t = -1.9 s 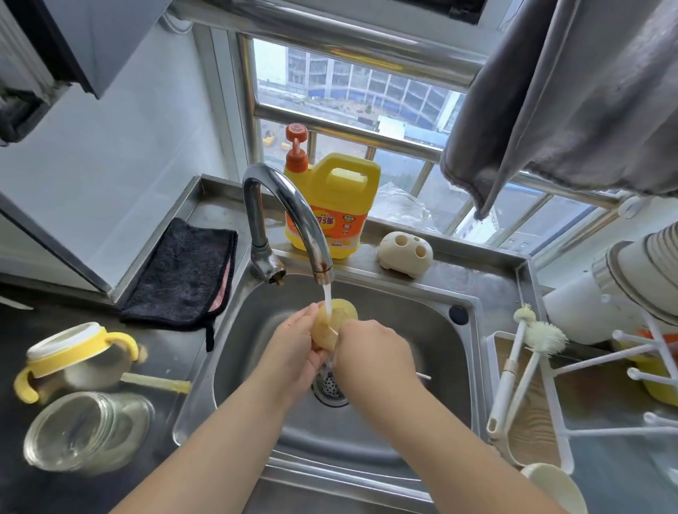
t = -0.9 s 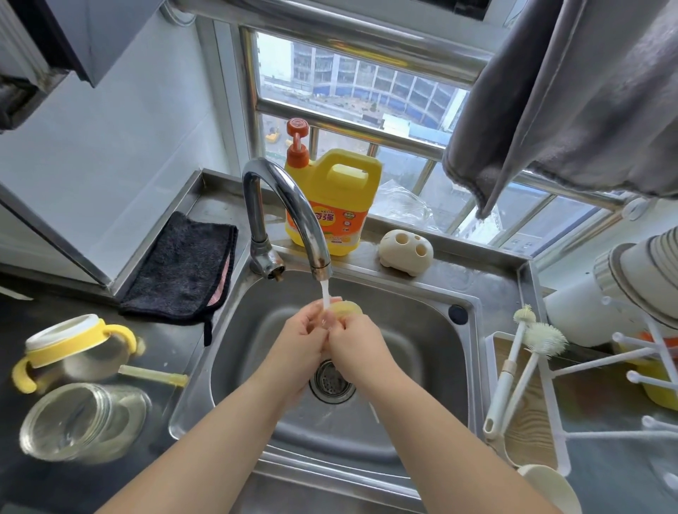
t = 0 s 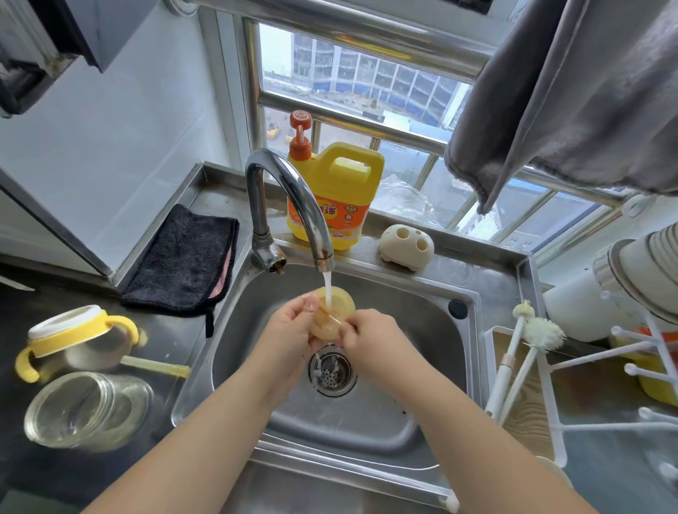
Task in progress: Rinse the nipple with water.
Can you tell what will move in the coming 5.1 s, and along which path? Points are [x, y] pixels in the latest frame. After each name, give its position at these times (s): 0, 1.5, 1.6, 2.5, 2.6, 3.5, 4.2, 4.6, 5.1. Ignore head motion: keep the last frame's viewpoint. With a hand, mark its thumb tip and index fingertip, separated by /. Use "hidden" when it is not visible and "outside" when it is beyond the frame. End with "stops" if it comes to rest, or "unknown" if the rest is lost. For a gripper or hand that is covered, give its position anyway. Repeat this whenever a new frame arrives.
yellow silicone bottle nipple: [331, 311] [317, 306] [316, 305] [308, 307] [316, 313] [315, 300] [315, 306] [303, 298] [314, 309]
thin white straw-cleaning brush: [336, 320] [343, 331] [344, 328] [372, 314] [364, 315] hidden [353, 403] [363, 406] hidden
left hand: [315, 299]/[333, 297] [328, 325]/[319, 303] [324, 329]/[315, 305] [306, 316]/[299, 293] [315, 320]/[314, 305] [328, 321]/[322, 286] [323, 317]/[319, 296] [310, 316]/[304, 296] [312, 318]/[312, 284]
right hand: [344, 322]/[343, 339] [357, 330]/[349, 336] [358, 334]/[349, 337] [350, 316]/[351, 316] [335, 316]/[339, 310] [344, 318]/[341, 333] [330, 325]/[322, 326] [321, 314]/[312, 326] [333, 327]/[325, 349]

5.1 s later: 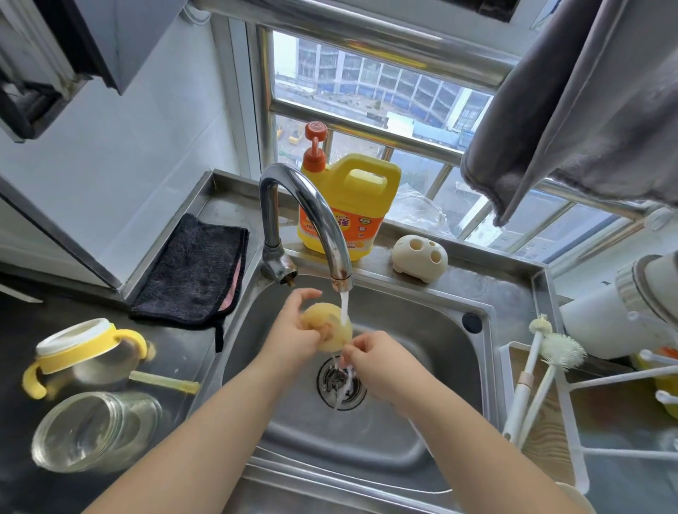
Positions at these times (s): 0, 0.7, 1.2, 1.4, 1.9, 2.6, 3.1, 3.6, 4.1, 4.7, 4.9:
yellow silicone bottle nipple: [327, 325] [318, 327] [324, 330] [327, 336] [317, 325] [316, 316] [317, 317] [319, 318] [326, 321] [320, 330] [329, 337]
thin white straw-cleaning brush: hidden hidden [361, 339] [366, 342] [360, 333] [348, 325] [348, 325] [348, 331] [355, 330] [356, 338] [368, 352]
left hand: [325, 335]/[326, 299] [314, 337]/[300, 317] [325, 336]/[327, 314] [327, 332]/[344, 332] [326, 311]/[327, 316] [326, 316]/[321, 308] [327, 318]/[323, 314] [329, 321]/[327, 313] [334, 327]/[333, 321] [323, 325]/[323, 325] [327, 331]/[324, 327]
right hand: [347, 345]/[340, 368] [337, 372]/[332, 376] [337, 338]/[339, 317] [325, 348]/[329, 316] [352, 328]/[354, 333] [355, 328]/[347, 331] [363, 334]/[357, 336] [366, 338]/[359, 342] [366, 338]/[358, 340] [366, 342]/[361, 355] [376, 356]/[372, 373]

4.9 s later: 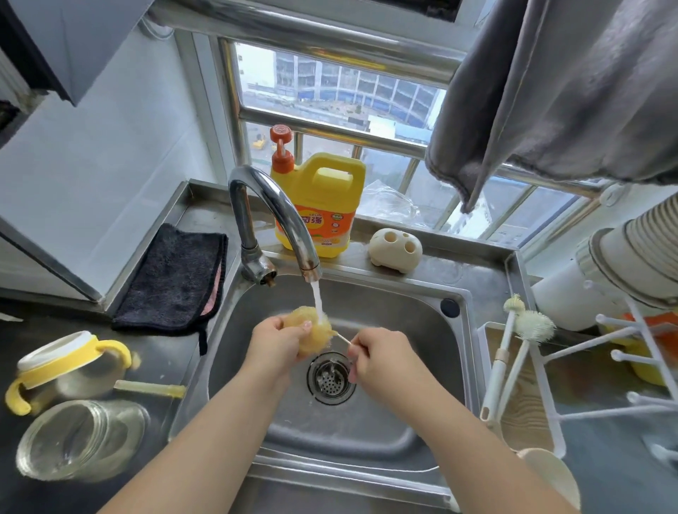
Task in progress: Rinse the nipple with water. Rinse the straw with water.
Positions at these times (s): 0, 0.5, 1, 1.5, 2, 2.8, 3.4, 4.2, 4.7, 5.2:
yellow silicone bottle nipple: [309, 330] [325, 336] [326, 330] [326, 326] [292, 332] [326, 367] [526, 405] hidden hidden hidden
thin white straw-cleaning brush: [346, 340] [499, 378] [512, 420] stops
left hand: [307, 324]/[305, 321] [328, 329]/[330, 329] [328, 326]/[335, 323] [324, 325]/[330, 314] [300, 325]/[303, 330] [342, 367]/[349, 362] [439, 377]/[445, 373] [381, 374]/[385, 370] [231, 378]/[232, 371] [159, 439]/[161, 433]
right hand: [354, 343]/[351, 359] [490, 359]/[483, 365] [522, 397]/[522, 400] [418, 319]/[432, 312] [306, 297]/[295, 318] [328, 364]/[329, 345] [543, 403]/[546, 392] [509, 388]/[511, 376] [292, 347]/[289, 345] [162, 393]/[173, 379]

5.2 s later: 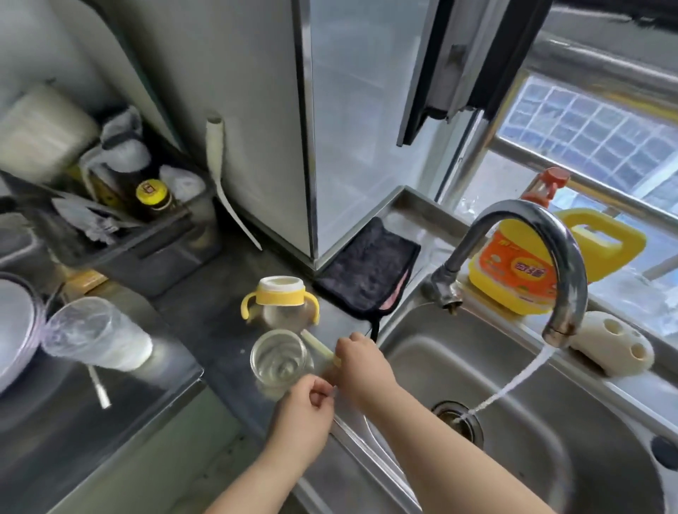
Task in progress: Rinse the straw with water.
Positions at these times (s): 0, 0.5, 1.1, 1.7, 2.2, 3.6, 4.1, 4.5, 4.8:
translucent yellow straw: [320, 347] [445, 357] [503, 389] [497, 390] [503, 384] [508, 406] [514, 418] [510, 414] [510, 402]
left hand: [326, 400]/[333, 397] [422, 358]/[439, 346] [506, 377]/[513, 410] [510, 368]/[513, 391] [500, 383]/[508, 406] [538, 405]/[544, 401] [544, 413]/[550, 411] [542, 416]/[544, 406] [535, 408]/[539, 396]
right hand: [332, 361]/[341, 353] [461, 362]/[462, 365] [522, 363]/[518, 394] [516, 363]/[508, 363] [515, 367]/[511, 373] outside outside outside [640, 472]/[659, 453]

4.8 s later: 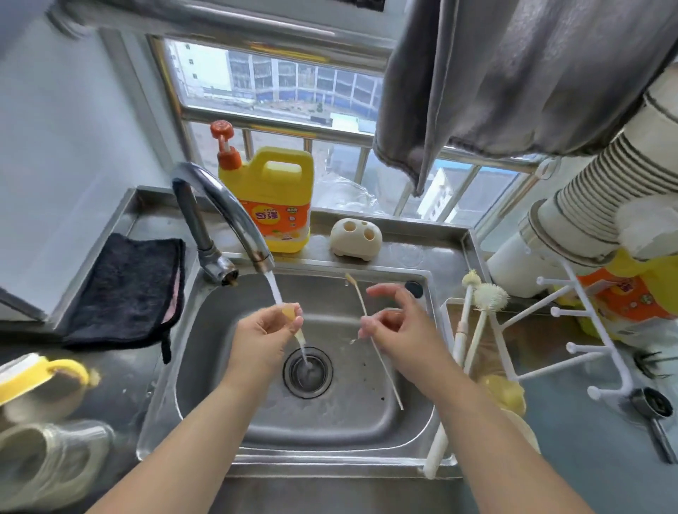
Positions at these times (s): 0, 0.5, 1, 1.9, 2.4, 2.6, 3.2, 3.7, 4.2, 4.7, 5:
translucent yellow straw: [296, 327] [266, 315] [268, 308] [273, 304] [278, 304] [272, 304] [276, 306] [280, 311] [273, 314] [276, 308] [279, 302]
thin white straw-cleaning brush: [374, 341] [288, 267] [292, 246] [292, 248] [278, 266] [287, 259] [268, 272] [270, 265] [259, 257] [265, 258] [269, 273]
left hand: [302, 321]/[301, 310] [272, 308]/[281, 304] [276, 309]/[286, 302] [274, 313]/[287, 291] [269, 296]/[288, 308] [272, 309]/[283, 313] [282, 306]/[291, 313] [281, 317]/[293, 319] [279, 316]/[291, 320] [291, 309]/[278, 313] [279, 303]/[294, 310]
right hand: [361, 321]/[361, 302] [295, 289]/[285, 288] [298, 266]/[281, 275] [298, 270]/[283, 283] [284, 279]/[276, 294] [300, 257]/[297, 262] [281, 269]/[281, 282] [281, 263]/[289, 274] [265, 281]/[273, 293] [272, 274]/[278, 292] [280, 270]/[277, 284]

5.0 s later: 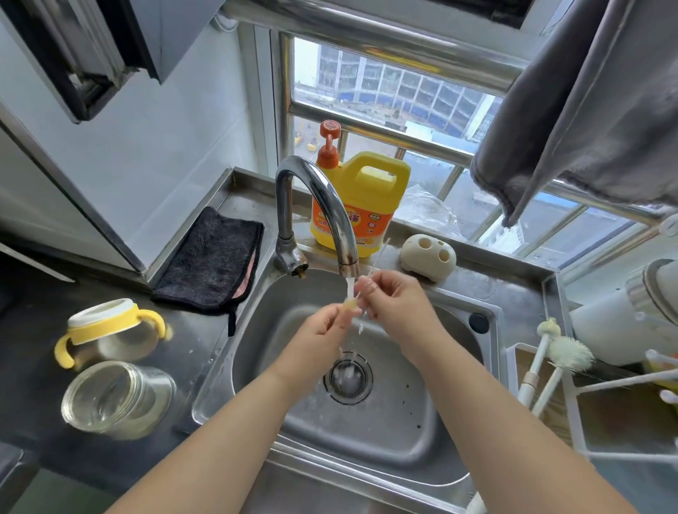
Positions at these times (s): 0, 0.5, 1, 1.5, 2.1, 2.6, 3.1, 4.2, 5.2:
translucent yellow straw: [349, 307] [340, 347] [339, 340] [341, 346] [335, 358] [385, 379] [357, 368] [404, 407] [570, 439]
thin white straw-cleaning brush: [364, 283] [372, 292] [376, 288] [380, 282] [429, 316] [538, 420] [563, 435] [558, 449] [558, 449]
left hand: [350, 308]/[361, 319] [353, 343]/[355, 333] [350, 336]/[349, 329] [351, 330]/[354, 326] [343, 348]/[345, 350] [395, 367]/[389, 365] [366, 357]/[360, 352] [382, 390]/[388, 384] [430, 395]/[439, 396]
right hand: [358, 277]/[353, 290] [374, 276]/[364, 286] [368, 275]/[369, 285] [373, 273]/[369, 284] [414, 320]/[411, 322] [510, 407]/[502, 386] [557, 453]/[547, 443] [431, 402]/[423, 397] [601, 466]/[595, 453]

